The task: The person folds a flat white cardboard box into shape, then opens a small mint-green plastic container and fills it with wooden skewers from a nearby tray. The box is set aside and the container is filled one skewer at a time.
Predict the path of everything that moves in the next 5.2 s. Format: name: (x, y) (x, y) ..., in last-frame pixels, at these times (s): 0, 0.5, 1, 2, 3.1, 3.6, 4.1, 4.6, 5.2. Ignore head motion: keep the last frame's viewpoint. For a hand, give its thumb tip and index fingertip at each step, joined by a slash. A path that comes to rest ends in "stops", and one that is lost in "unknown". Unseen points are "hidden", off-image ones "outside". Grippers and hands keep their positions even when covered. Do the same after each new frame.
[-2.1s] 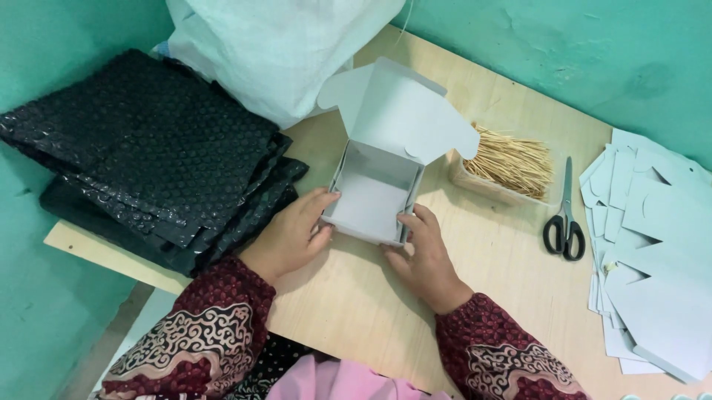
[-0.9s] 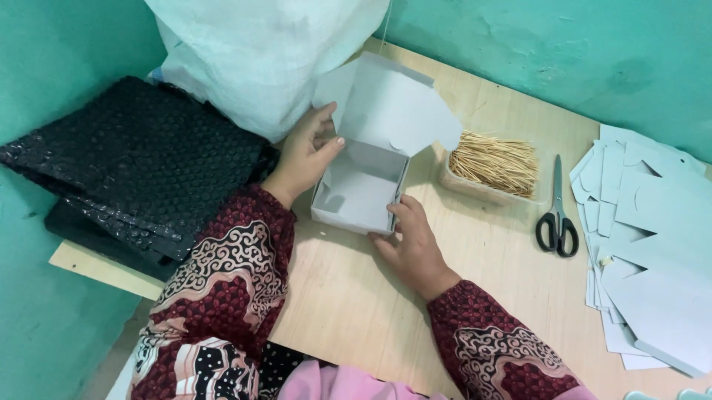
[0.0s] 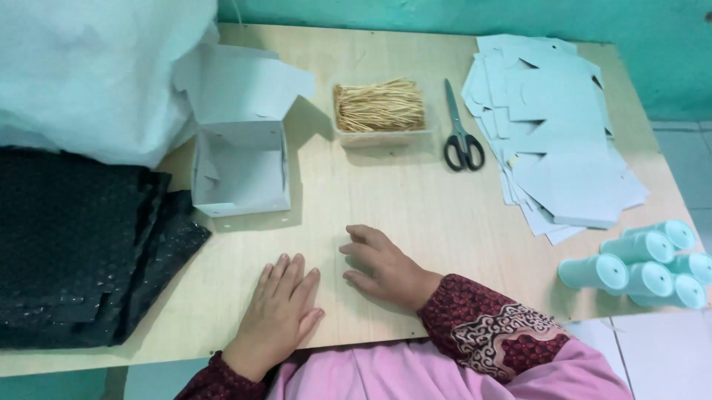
mint-green plastic container: (590, 272) (590, 272) (590, 272) (514, 284) (385, 248) (381, 242) (381, 246) (387, 246) (390, 245)
round mint-green lid: (612, 271) (612, 271) (612, 271) (526, 285) (394, 245) (386, 237) (391, 240) (412, 216) (428, 230)
left hand: (321, 311)/(315, 273) (427, 332)/(443, 293) (530, 308)/(545, 275) (502, 298)/(511, 269) (389, 265)/(388, 234) (387, 258)/(386, 227) (393, 264)/(384, 234) (389, 265)/(385, 231) (383, 263)/(390, 231)
right hand: (347, 274)/(342, 251) (447, 317)/(451, 293) (546, 315)/(563, 299) (520, 305)/(536, 308) (414, 265)/(417, 259) (371, 255)/(380, 227) (378, 259)/(386, 236) (407, 224)/(404, 200) (423, 241)/(417, 217)

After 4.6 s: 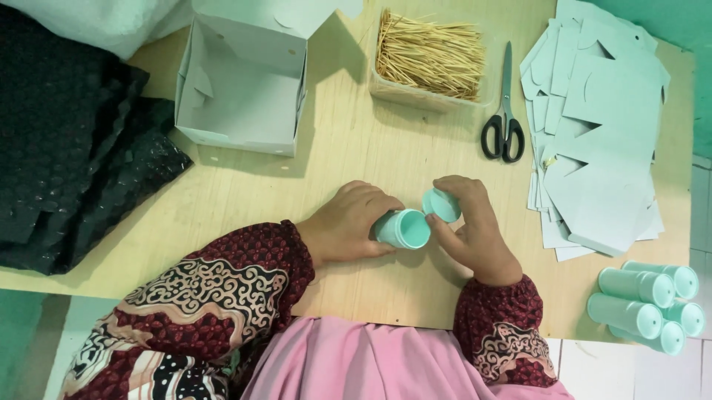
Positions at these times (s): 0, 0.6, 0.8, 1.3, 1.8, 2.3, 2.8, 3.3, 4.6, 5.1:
round mint-green lid: (441, 206) (451, 222) (456, 222) (458, 235) stops
clear plastic tray of wooden skewers: (429, 62) (429, 62) (429, 62) (430, 63) (421, 150) (430, 160) stops
small bunch of wooden skewers: hidden hidden hidden hidden hidden hidden hidden (439, 166) (425, 166) (428, 170)
left hand: (397, 250)/(401, 210) (391, 245)/(406, 212) (376, 217)/(405, 184) (373, 114)/(361, 50) (355, 201)/(352, 140) (380, 137)/(381, 135) (387, 138)/(391, 131) (427, 167)/(421, 164) (430, 159)/(430, 156) (432, 163)/(435, 161)
right hand: (432, 212)/(437, 184) (437, 230)/(438, 202) (439, 230)/(442, 200) (486, 107)/(498, 80) (473, 183)/(479, 162) (397, 160)/(406, 143) (407, 149)/(418, 145) (452, 154)/(450, 151) (424, 178)/(421, 179) (432, 171)/(424, 173)

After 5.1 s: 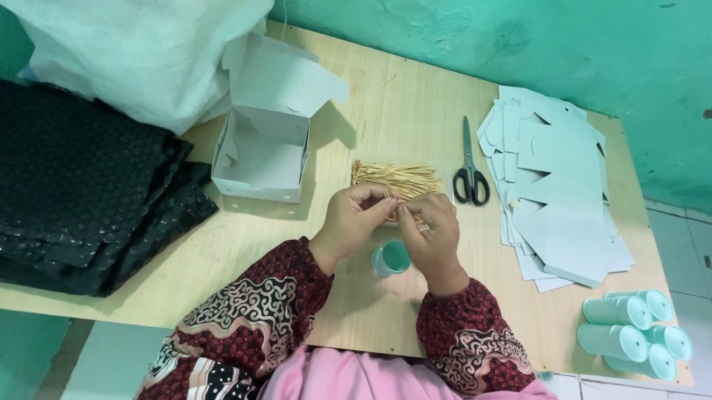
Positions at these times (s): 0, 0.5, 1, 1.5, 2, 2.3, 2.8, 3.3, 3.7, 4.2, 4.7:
small bunch of wooden skewers: (398, 207) (394, 225) (396, 226) (405, 239) (384, 249) (393, 254) (389, 258) stops
left hand: (400, 200)/(402, 199) (396, 229)/(401, 227) (399, 230)/(401, 228) (408, 250)/(414, 245) (387, 256)/(394, 240) (396, 280)/(402, 239) (389, 283)/(398, 235) (391, 233)/(394, 215) (391, 192)/(387, 193) (395, 192)/(395, 188) (399, 191)/(394, 199)
right hand: (402, 208)/(396, 209) (384, 252)/(398, 191) (385, 250)/(396, 201) (410, 242)/(410, 237) (401, 251)/(402, 249) (394, 251)/(394, 250) (392, 250)/(392, 246) (410, 227)/(407, 220) (412, 197)/(414, 194) stops

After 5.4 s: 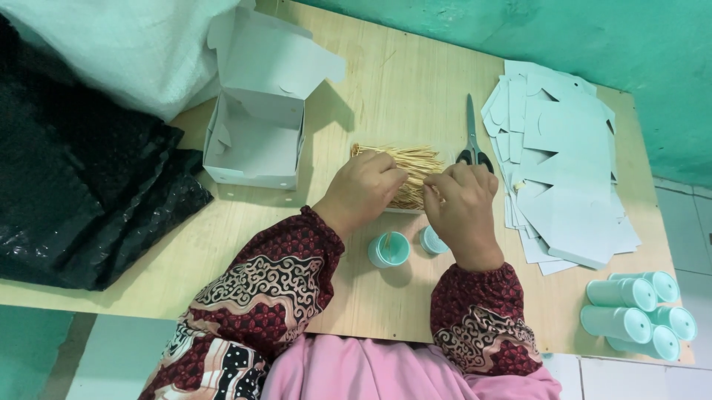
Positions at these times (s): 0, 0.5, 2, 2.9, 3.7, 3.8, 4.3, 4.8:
small bunch of wooden skewers: (415, 183) (415, 188) (409, 216) (396, 242) (390, 247) stops
left hand: (401, 174)/(397, 181) (410, 183)/(409, 184) (411, 224)/(413, 219) (394, 218)/(407, 215) (402, 174)/(408, 169) (405, 168)/(409, 164) (399, 181)/(396, 181) (401, 181)/(396, 184)
right hand: (427, 186)/(429, 183) (422, 191)/(424, 178) (414, 221)/(413, 208) (401, 239)/(398, 237) (430, 195)/(424, 188) (433, 185)/(430, 177) (420, 185)/(421, 182) (417, 186)/(418, 185)

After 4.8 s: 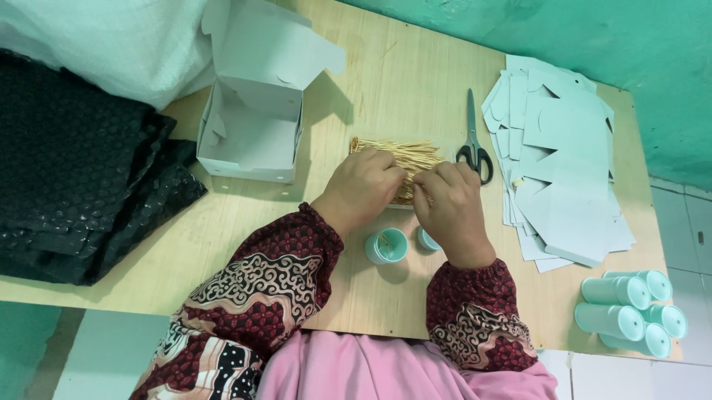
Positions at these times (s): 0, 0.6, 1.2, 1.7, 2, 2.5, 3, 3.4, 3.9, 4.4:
small bunch of wooden skewers: (408, 181) (412, 183) (408, 181) (407, 194) (405, 196) (406, 200) (404, 203) (404, 206) (419, 196) (427, 183)
left hand: (399, 177)/(394, 180) (401, 176)/(401, 177) (409, 180)/(414, 175) (416, 188)/(417, 181) (415, 185)/(414, 180) (413, 194)/(409, 190) (412, 198)/(406, 198) (414, 202)/(412, 197) (419, 202)/(424, 197) (428, 186)/(428, 181)
right hand: (415, 183)/(416, 182) (416, 183)/(414, 176) (393, 206)/(431, 155) (384, 220)/(414, 163) (385, 231)/(421, 163) (382, 241)/(414, 170) (381, 242)/(409, 176) (383, 238)/(410, 176) (423, 200)/(420, 183) (429, 185)/(431, 181)

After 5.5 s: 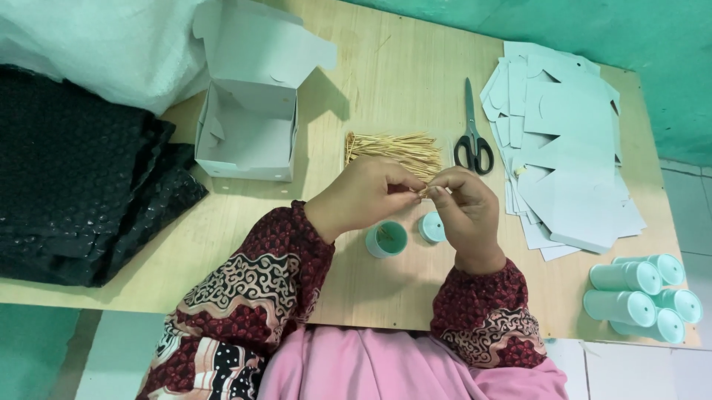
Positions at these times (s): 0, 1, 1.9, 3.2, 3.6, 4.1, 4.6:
small bunch of wooden skewers: (424, 191) (399, 228) (386, 230) stops
small bunch of wooden skewers: hidden hidden hidden hidden (389, 169) (400, 168) (404, 178)
left hand: (416, 196)/(426, 187) (399, 233)/(402, 227) (378, 227)/(383, 219) (365, 161)/(368, 163) (379, 162)/(377, 165) (396, 162)/(398, 154) (412, 178)/(413, 170)
right hand: (432, 187)/(429, 188) (400, 228)/(401, 226) (398, 225)/(391, 218) (403, 173)/(404, 168) (392, 175)/(397, 164) (398, 176)/(397, 162) (401, 183)/(403, 188)

